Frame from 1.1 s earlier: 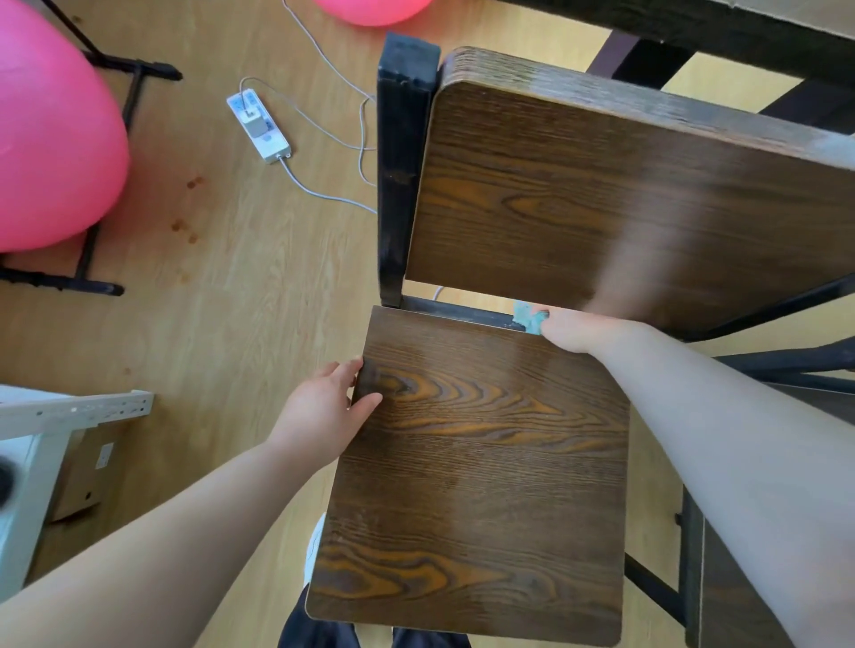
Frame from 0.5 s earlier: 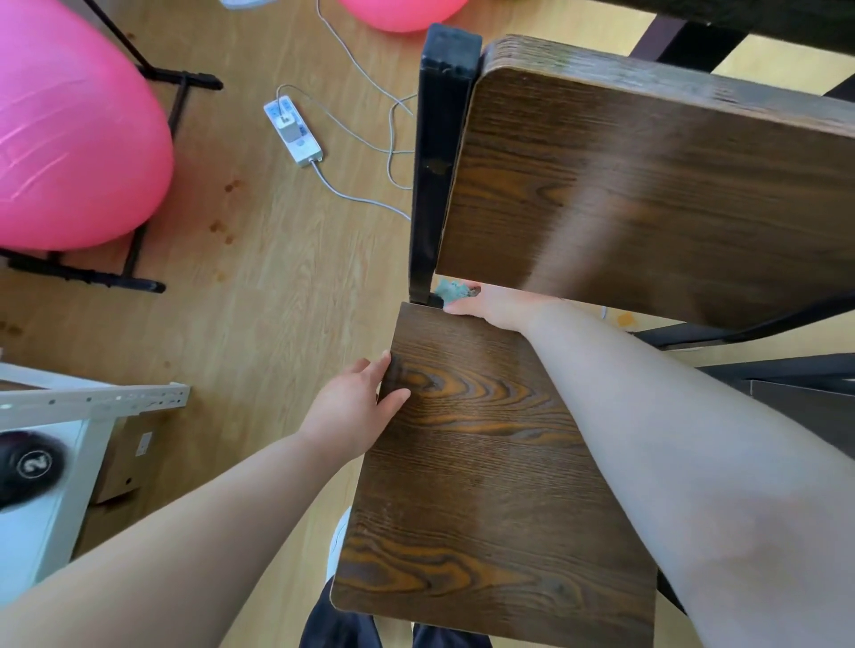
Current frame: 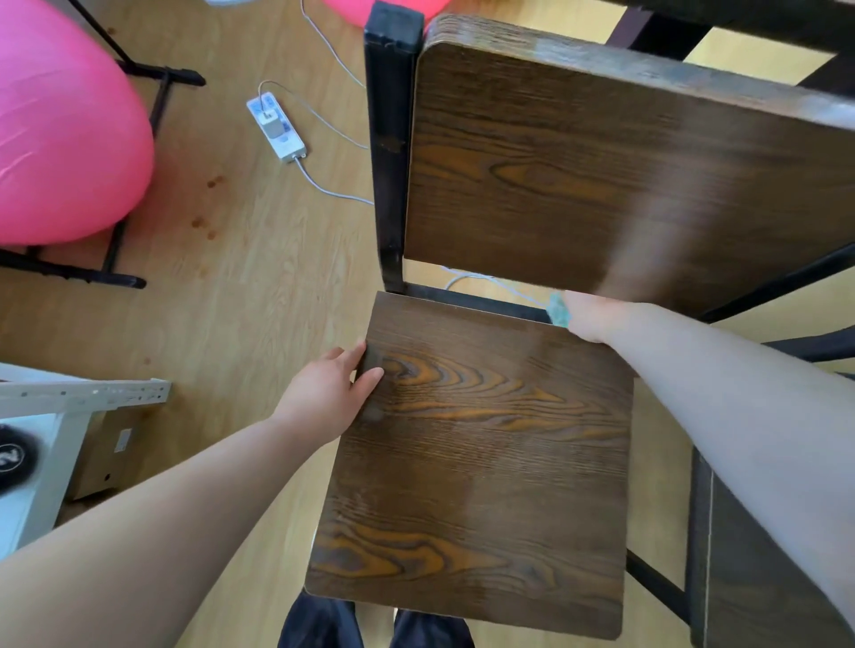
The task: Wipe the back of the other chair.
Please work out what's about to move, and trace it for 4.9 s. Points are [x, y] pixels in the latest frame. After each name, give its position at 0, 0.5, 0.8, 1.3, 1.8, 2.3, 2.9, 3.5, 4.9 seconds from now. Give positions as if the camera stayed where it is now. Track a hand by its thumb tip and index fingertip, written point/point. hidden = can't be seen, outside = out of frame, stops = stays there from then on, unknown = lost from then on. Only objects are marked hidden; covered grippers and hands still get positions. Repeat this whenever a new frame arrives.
small blue-green cleaning cloth: [476, 291] [523, 302] [426, 279] [435, 276] [568, 310] [558, 307] [424, 278] [464, 290] [459, 297]
left hand: [378, 361]/[361, 332] [380, 362]/[359, 331] [380, 362]/[358, 332] [384, 359]/[359, 332] [382, 357]/[361, 333] [383, 357]/[360, 335] [383, 354]/[362, 335] [379, 357]/[361, 335] [344, 364]/[340, 350]

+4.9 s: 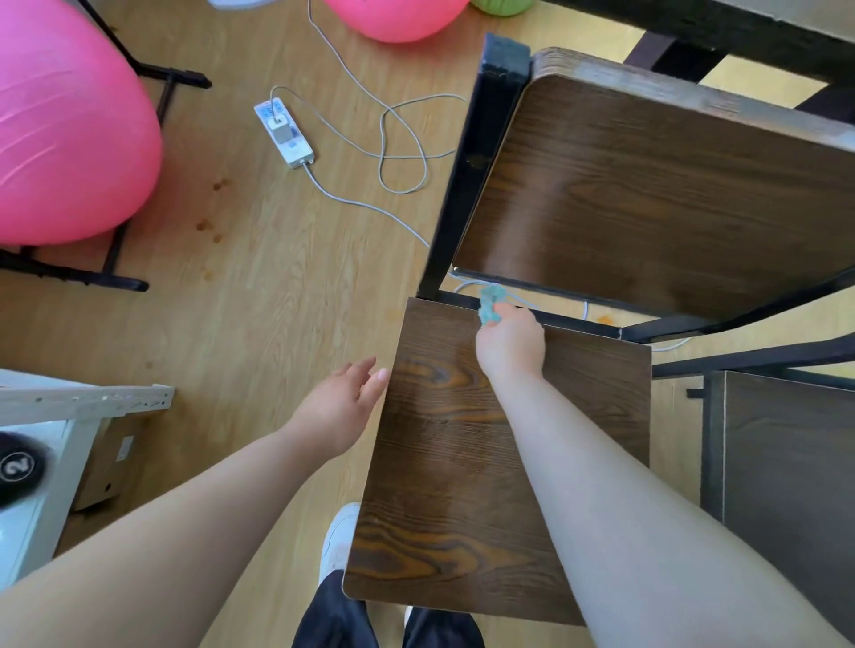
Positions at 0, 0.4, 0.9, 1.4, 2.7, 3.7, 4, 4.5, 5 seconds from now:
small blue-green cleaning cloth: [490, 303] [395, 340] [359, 482] [659, 420] [377, 575] hidden hidden outside outside
left hand: [384, 368]/[373, 355] [364, 366]/[349, 347] [382, 382]/[369, 364] [406, 398]/[394, 379] [406, 488]/[398, 449] unknown
right hand: [499, 320]/[498, 307] [407, 360]/[397, 337] [385, 483]/[363, 466] [678, 436]/[665, 412] [381, 609]/[379, 576] unknown

